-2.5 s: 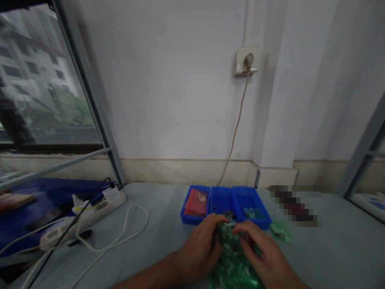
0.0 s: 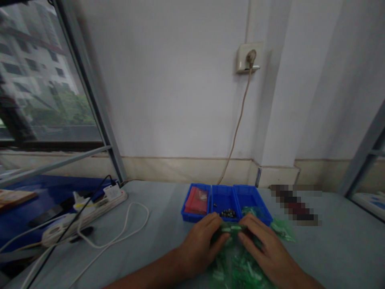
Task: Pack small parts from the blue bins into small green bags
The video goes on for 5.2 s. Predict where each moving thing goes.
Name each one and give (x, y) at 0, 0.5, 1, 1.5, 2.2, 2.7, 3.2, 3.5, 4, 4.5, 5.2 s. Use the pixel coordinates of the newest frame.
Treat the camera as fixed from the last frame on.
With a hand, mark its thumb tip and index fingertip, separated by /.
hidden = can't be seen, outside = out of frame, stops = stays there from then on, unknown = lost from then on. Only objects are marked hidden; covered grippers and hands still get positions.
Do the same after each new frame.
small green plastic bag: (232, 230) (232, 230) (232, 231) (234, 229) (242, 209) (238, 223) (238, 227) (239, 227) (238, 224) (234, 221) (238, 226)
left hand: (228, 237)/(227, 235) (227, 235)/(231, 235) (228, 235)/(233, 230) (229, 235)/(231, 229) (238, 216)/(234, 222) (239, 229)/(235, 237) (239, 234)/(234, 243) (238, 231)/(234, 243) (237, 229)/(232, 243) (235, 229)/(236, 222) (231, 226)/(235, 225)
right hand: (239, 234)/(236, 237) (237, 235)/(233, 233) (238, 235)/(233, 233) (239, 232)/(235, 231) (241, 217)/(242, 221) (237, 231)/(242, 239) (237, 234)/(240, 239) (238, 233)/(241, 240) (244, 227)/(245, 224) (245, 230)/(239, 224) (246, 227)/(247, 225)

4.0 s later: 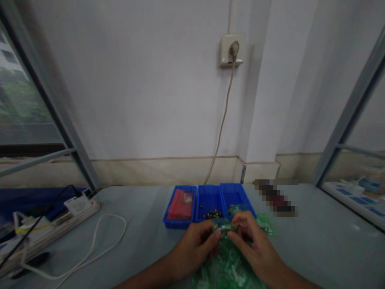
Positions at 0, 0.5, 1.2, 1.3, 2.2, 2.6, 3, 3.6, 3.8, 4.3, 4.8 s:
small green plastic bag: (224, 227) (219, 224) (224, 230) (222, 231) (222, 232) (222, 238) (219, 231) (224, 237) (224, 240) (229, 229) (223, 234)
left hand: (223, 233)/(218, 248) (220, 234)/(221, 225) (216, 232)/(220, 229) (213, 229)/(220, 220) (219, 240)/(221, 238) (219, 245)/(228, 228) (216, 236)/(216, 219) (213, 238)/(224, 230) (216, 239)/(223, 234) (213, 240)/(227, 226) (218, 238)/(223, 234)
right hand: (230, 230)/(231, 225) (231, 232)/(225, 226) (231, 231)/(232, 227) (232, 230)/(232, 228) (229, 229)/(230, 227) (229, 232)/(228, 236) (227, 240)/(226, 236) (232, 228)/(231, 227) (231, 230)/(226, 233) (229, 227)/(231, 223) (225, 241)/(225, 237)

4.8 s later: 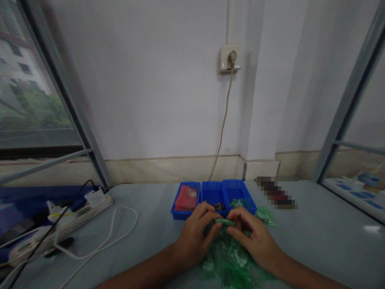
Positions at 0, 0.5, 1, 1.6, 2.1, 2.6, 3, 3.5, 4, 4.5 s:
small green plastic bag: (225, 222) (227, 222) (229, 215) (221, 219) (221, 222) (242, 200) (241, 198) (237, 202) stops
left hand: (220, 225)/(225, 222) (220, 229)/(223, 234) (217, 229)/(229, 224) (218, 220)/(216, 229) (215, 217)/(212, 241) (230, 258)/(217, 245) outside/(216, 255) (233, 255)/(218, 251) (212, 209)/(209, 218) (215, 210)/(214, 214)
right hand: (226, 227)/(227, 225) (233, 215)/(234, 216) (234, 218)/(233, 225) (234, 219)/(229, 229) (231, 227)/(226, 227) (247, 196)/(245, 191) (248, 194)/(247, 193) (243, 199)/(241, 201) (237, 208)/(235, 209) (231, 230)/(219, 223)

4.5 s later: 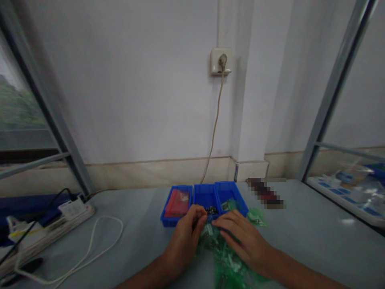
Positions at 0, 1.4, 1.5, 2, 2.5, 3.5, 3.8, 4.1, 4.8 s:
small green plastic bag: (208, 234) (216, 225) (217, 224) (216, 228) (217, 228) (223, 219) (222, 220) (218, 227) (217, 226)
left hand: (207, 214)/(207, 219) (210, 230)/(215, 225) (207, 227)/(211, 212) (210, 229)/(212, 234) (210, 232)/(217, 221) (213, 234)/(222, 225) (209, 231)/(221, 221) (211, 229)/(213, 228) (210, 229)/(216, 219)
right hand: (223, 234)/(211, 228) (220, 228)/(222, 229) (222, 225)/(223, 219) (222, 228)/(220, 228) (223, 223)/(223, 224) (226, 219)/(223, 219) (223, 222)/(223, 228) (226, 221)/(222, 215) (225, 222)/(225, 214)

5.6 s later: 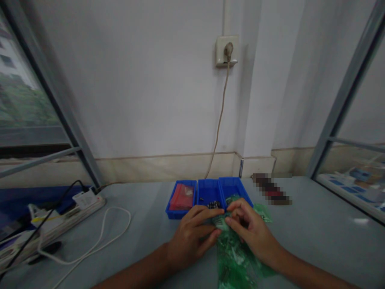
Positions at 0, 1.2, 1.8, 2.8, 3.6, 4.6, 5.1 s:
small green plastic bag: (221, 222) (222, 224) (219, 220) (223, 223) (220, 223) (234, 199) (233, 200)
left hand: (219, 231)/(221, 236) (217, 225)/(219, 220) (211, 224)/(221, 213) (218, 231)/(225, 229) (214, 222)/(213, 225) (227, 258)/(228, 231) (220, 242)/(223, 234)
right hand: (227, 217)/(229, 214) (227, 218)/(223, 211) (228, 216)/(227, 215) (231, 210)/(229, 216) (228, 221)/(221, 218) (235, 202)/(232, 203) (233, 209)/(229, 212)

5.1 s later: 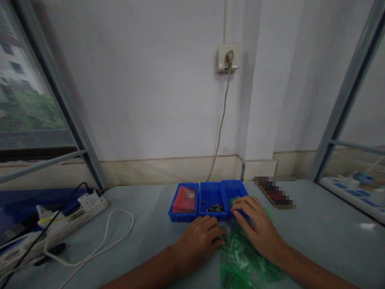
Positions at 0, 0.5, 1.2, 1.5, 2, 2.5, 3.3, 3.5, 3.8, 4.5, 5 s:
small green plastic bag: hidden (226, 231) (226, 231) (222, 220) (225, 219) (225, 225) (222, 215) (224, 215) (224, 216) (224, 222) (223, 220)
left hand: (222, 245)/(226, 238) (221, 231)/(225, 227) (218, 230)/(224, 224) (220, 227)/(217, 237) (215, 232)/(224, 233) (216, 229)/(226, 220) (216, 225)/(218, 230) (216, 228)/(221, 231) (218, 229)/(227, 224) (217, 226)/(213, 235) (213, 223)/(219, 212)
right hand: (235, 212)/(231, 214) (229, 237)/(227, 230) (231, 223)/(236, 237) (229, 226)/(232, 228) (232, 216)/(229, 221) (229, 221)/(238, 234) (231, 219)/(230, 226) (235, 222)/(230, 221) (232, 221)/(228, 217) (233, 219)/(228, 217) (230, 219)/(230, 221)

